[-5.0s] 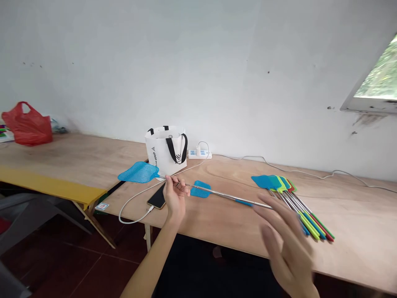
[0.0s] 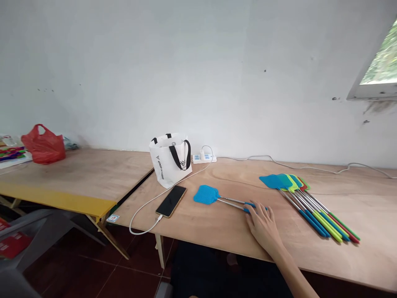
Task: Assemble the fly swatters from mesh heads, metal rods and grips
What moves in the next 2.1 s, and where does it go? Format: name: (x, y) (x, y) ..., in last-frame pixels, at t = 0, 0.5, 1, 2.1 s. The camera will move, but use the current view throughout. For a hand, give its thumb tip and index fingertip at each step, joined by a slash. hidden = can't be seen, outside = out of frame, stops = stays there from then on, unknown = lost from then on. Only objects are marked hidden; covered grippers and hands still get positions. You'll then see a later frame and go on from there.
right hand: (250, 215)/(244, 208) (260, 213)/(251, 208) (258, 212)/(253, 204) (278, 215)/(273, 210)

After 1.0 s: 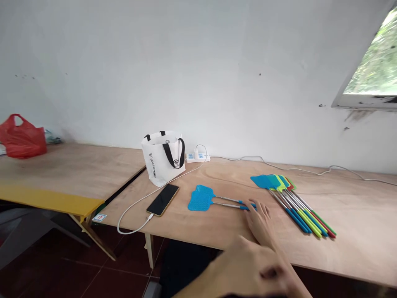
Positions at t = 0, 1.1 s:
right hand: (248, 211)/(243, 204) (266, 214)/(262, 209)

